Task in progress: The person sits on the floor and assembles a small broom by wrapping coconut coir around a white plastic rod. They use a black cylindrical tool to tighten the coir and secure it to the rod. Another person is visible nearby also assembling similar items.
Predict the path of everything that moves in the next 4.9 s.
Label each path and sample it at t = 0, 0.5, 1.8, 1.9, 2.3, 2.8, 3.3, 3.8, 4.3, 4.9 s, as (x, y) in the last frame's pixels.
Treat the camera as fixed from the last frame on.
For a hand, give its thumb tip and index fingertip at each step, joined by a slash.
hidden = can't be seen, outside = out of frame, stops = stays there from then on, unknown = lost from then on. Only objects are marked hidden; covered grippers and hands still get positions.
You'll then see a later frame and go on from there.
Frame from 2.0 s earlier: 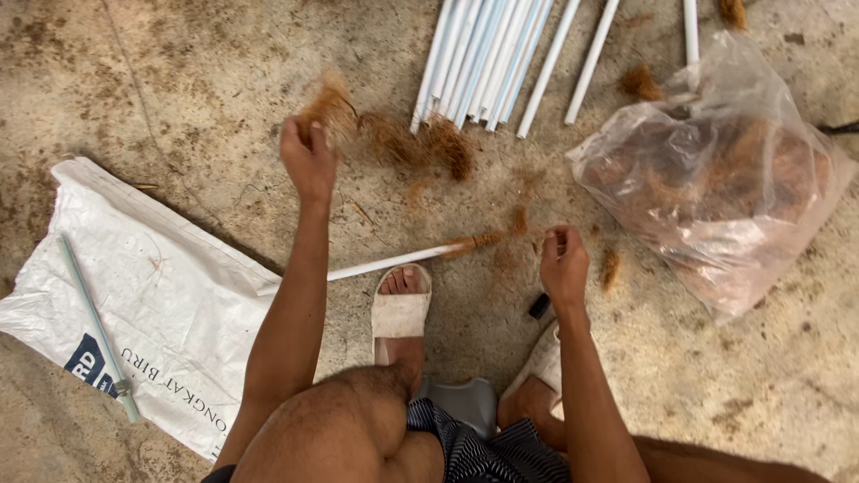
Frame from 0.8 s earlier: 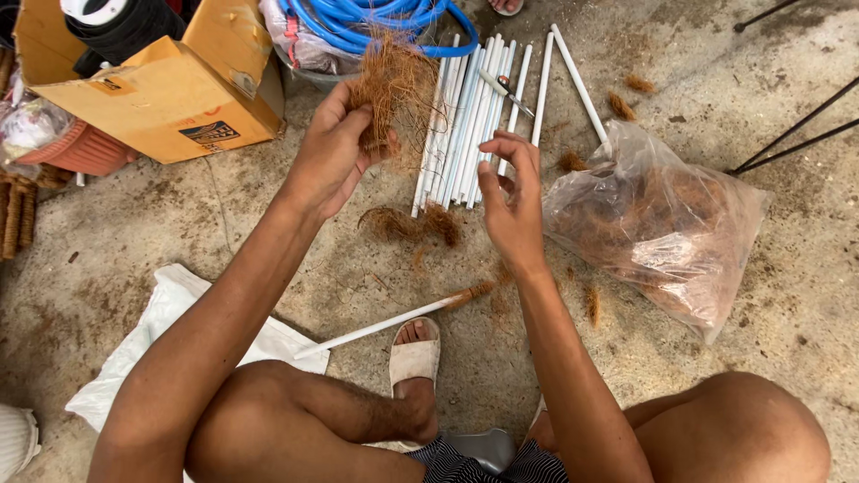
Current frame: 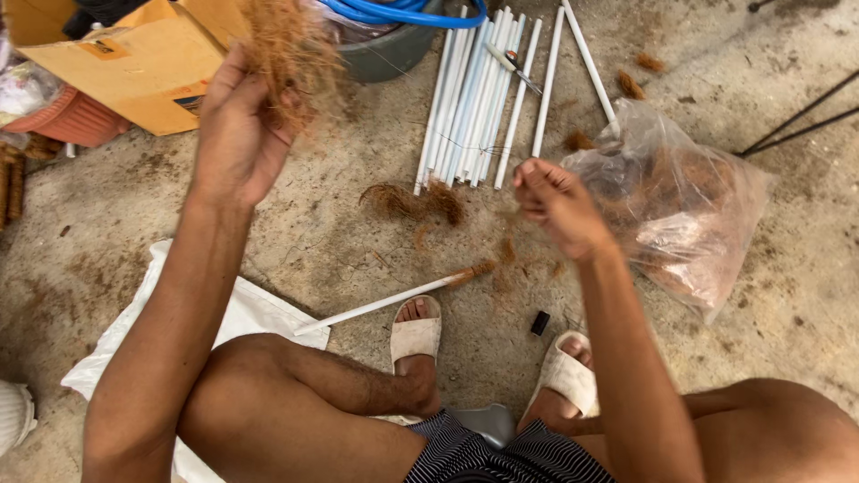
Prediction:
clump of brown coconut coir: (286, 56) (333, 76) (520, 47) (515, 46) (497, 29) (494, 26) (501, 32) (501, 22) (612, 52) (600, 46)
left hand: (269, 69)/(273, 28) (308, 79)/(326, 53) (501, 66)/(502, 33) (501, 66)/(505, 37) (481, 64)/(476, 29) (480, 50)/outside (486, 48)/outside (474, 60)/(473, 15) (565, 77)/(564, 25) (554, 65)/(566, 17)
right hand: (519, 168)/(511, 190) (744, 288)/(727, 294) (569, 165)/(586, 174) (554, 159)/(574, 159) (604, 152)/(609, 166) (621, 145)/(604, 107) (633, 87)/(609, 118) (830, 321)/(799, 334) (660, 214)/(650, 204) (598, 163)/(632, 137)

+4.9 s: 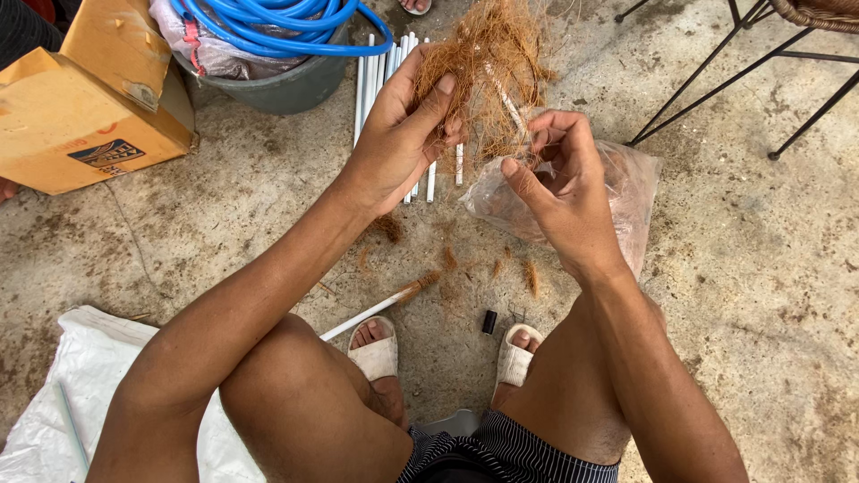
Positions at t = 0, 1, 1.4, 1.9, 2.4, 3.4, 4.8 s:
clump of brown coconut coir: (486, 67) (477, 85) (505, 86) (500, 90) (494, 86) (493, 84) (511, 107)
left hand: (449, 86)/(454, 45) (438, 97)/(439, 46) (468, 92)/(472, 40) (460, 102)/(467, 56) (457, 94)/(468, 56) (459, 94)/(466, 46) (481, 112)/(489, 79)
right hand: (503, 165)/(526, 140) (651, 233)/(654, 221) (516, 151)/(503, 131) (519, 158)/(498, 142) (534, 153)/(505, 123) (514, 158)/(499, 145) (513, 166)/(503, 143)

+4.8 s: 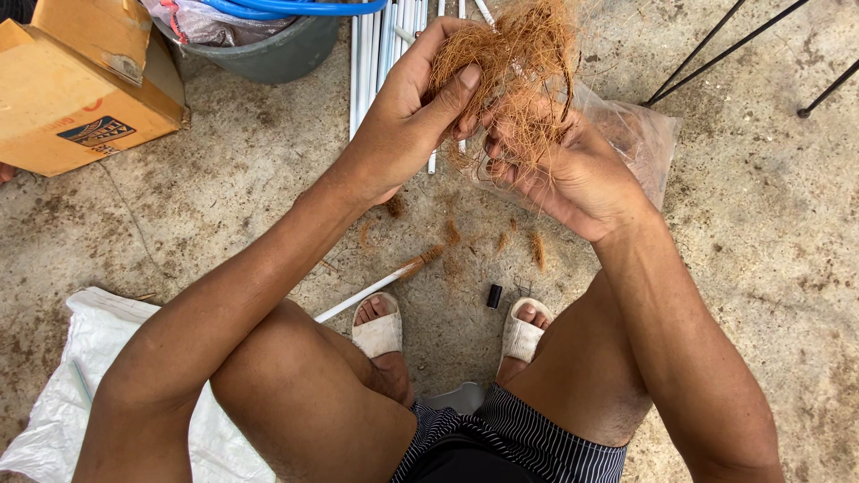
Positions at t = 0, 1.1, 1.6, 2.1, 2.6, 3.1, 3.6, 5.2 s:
clump of brown coconut coir: (514, 70) (474, 36) (406, 24) (408, 16) (478, 33) (479, 24) (472, 20) hidden
left hand: (479, 77)/(488, 36) (435, 40)/outside (390, 17)/(400, 7) (402, 35)/outside (439, 46)/(457, 24) (445, 53)/(443, 20) (435, 47)/(435, 11) (442, 211)/(452, 204)
right hand: (517, 139)/(506, 112) (525, 131)/(520, 124) (561, 131)/(563, 98) (680, 259)/(675, 263) (640, 182)/(627, 181) (483, 100)/(486, 92) (478, 104)/(479, 108) outside

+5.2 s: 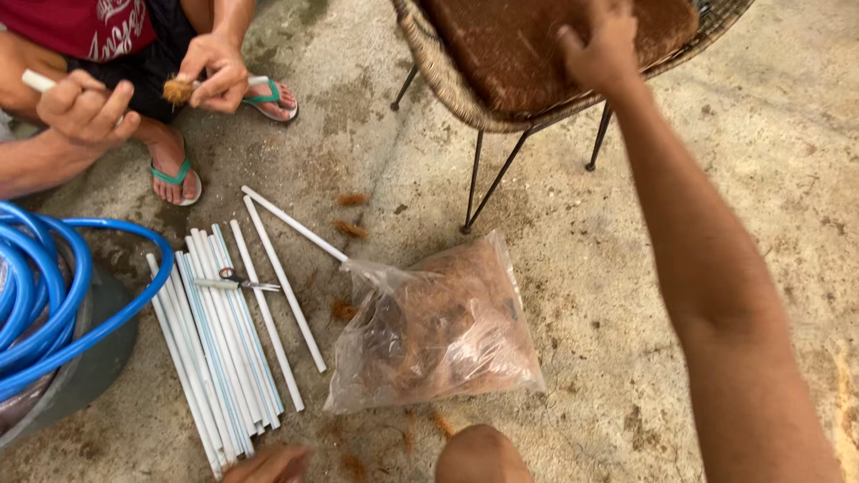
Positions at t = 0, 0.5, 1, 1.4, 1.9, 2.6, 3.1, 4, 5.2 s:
beige fabric waist bag: hidden outside outside outside outside outside (488, 8) (494, 7) (468, 4)
left hand: (318, 455)/(329, 427) (287, 391)/(294, 366) (293, 398)/(298, 379) (351, 377)/(363, 354) (457, 150)/(440, 116) (479, 122)/(482, 113) (488, 130)/(487, 123) (498, 149)/(494, 111) (490, 117)/(489, 71)
right hand: (554, 34)/outside outside (548, 6)/(535, 10) outside (488, 110)/(490, 122) (498, 60)/(499, 31) (503, 76)/(513, 38) (507, 66)/(511, 61) (503, 30)/(513, 23)

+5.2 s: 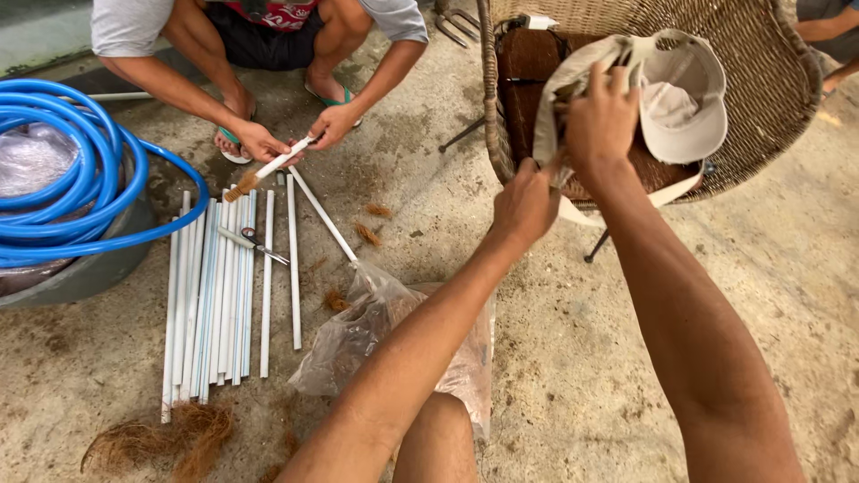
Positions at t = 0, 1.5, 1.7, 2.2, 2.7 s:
beige fabric waist bag: (570, 101) (650, 106) (626, 200) (584, 209) (584, 179)
long dark brown stick-like tool: hidden (428, 246) (482, 228) (502, 207) (518, 189)
left hand: (545, 192)/(559, 156) (490, 158)/(491, 141) (573, 164)/(570, 126) (585, 161)/(581, 159) (579, 127)/(579, 132)
right hand: (581, 129)/(591, 127) (715, 64)/(703, 66) (656, 178)/(644, 177) (555, 213)/(571, 199) (570, 170)/(571, 170)

